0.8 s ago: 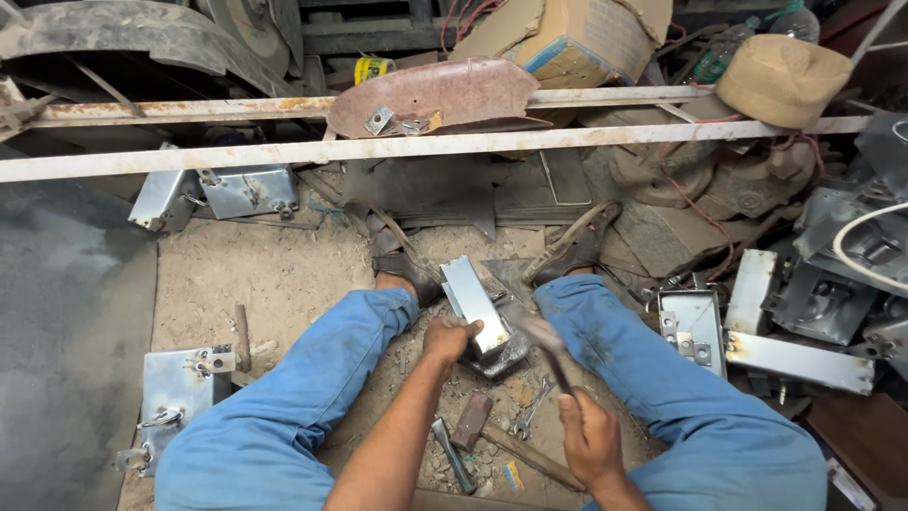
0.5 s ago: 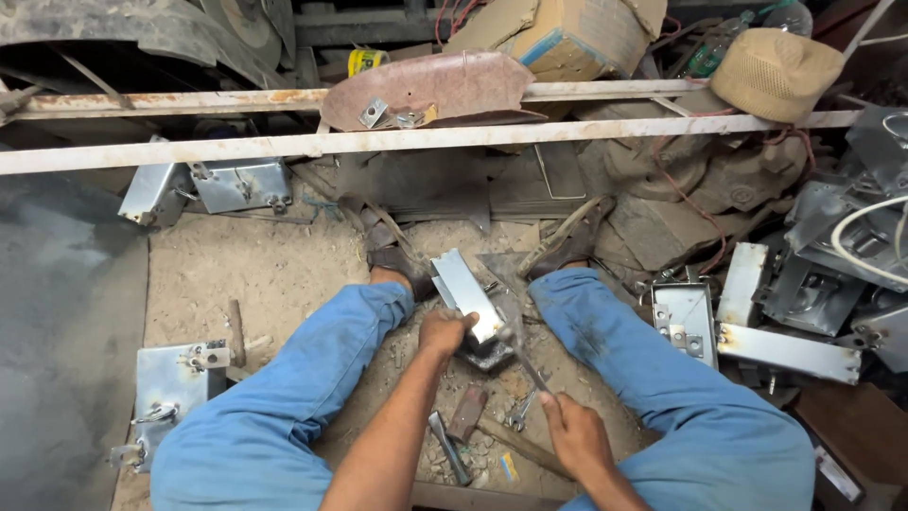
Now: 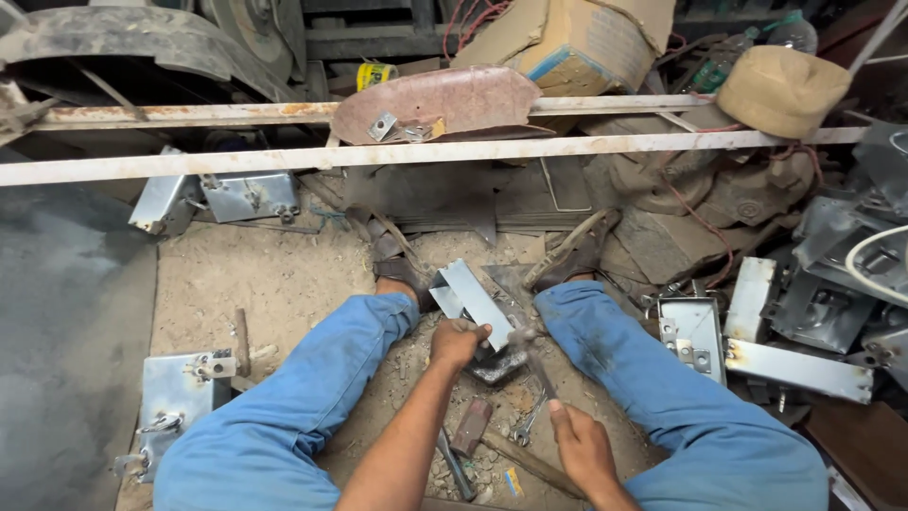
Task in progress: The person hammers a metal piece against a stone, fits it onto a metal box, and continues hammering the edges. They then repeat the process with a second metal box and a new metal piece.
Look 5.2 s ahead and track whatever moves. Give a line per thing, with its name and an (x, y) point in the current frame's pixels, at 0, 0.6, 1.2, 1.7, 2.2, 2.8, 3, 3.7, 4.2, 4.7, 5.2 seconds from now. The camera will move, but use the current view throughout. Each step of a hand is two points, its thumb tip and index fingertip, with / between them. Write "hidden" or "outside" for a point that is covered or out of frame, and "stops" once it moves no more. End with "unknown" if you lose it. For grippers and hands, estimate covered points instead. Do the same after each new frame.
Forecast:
shiny sheet-metal box: (472, 305) (472, 305) (477, 323) (494, 365) (475, 358) (471, 357) (469, 357) (496, 303) (502, 342) (479, 335) (479, 330)
small hammer with dark handle: (538, 369) (541, 366) (571, 344) (560, 362) (585, 378) (575, 362) (547, 379) (603, 363) (546, 376) (568, 362) (566, 323)
left hand: (487, 327)/(482, 338) (485, 328)/(476, 329) (462, 324)/(466, 320) (504, 342)/(486, 324) (504, 340)/(493, 352) (501, 328)/(484, 345) (503, 328)/(486, 345) (455, 287)/(476, 314) (467, 338)/(477, 349) (493, 371)/(485, 366) (495, 374)/(485, 371)
right hand: (556, 404)/(558, 431) (555, 398)/(564, 427) (581, 382)/(577, 413) (571, 393)/(572, 427) (597, 408)/(589, 432) (585, 398)/(580, 422) (558, 398)/(560, 420) (606, 395)/(598, 424) (560, 403)/(563, 437) (588, 401)/(584, 420) (592, 370)/(595, 398)

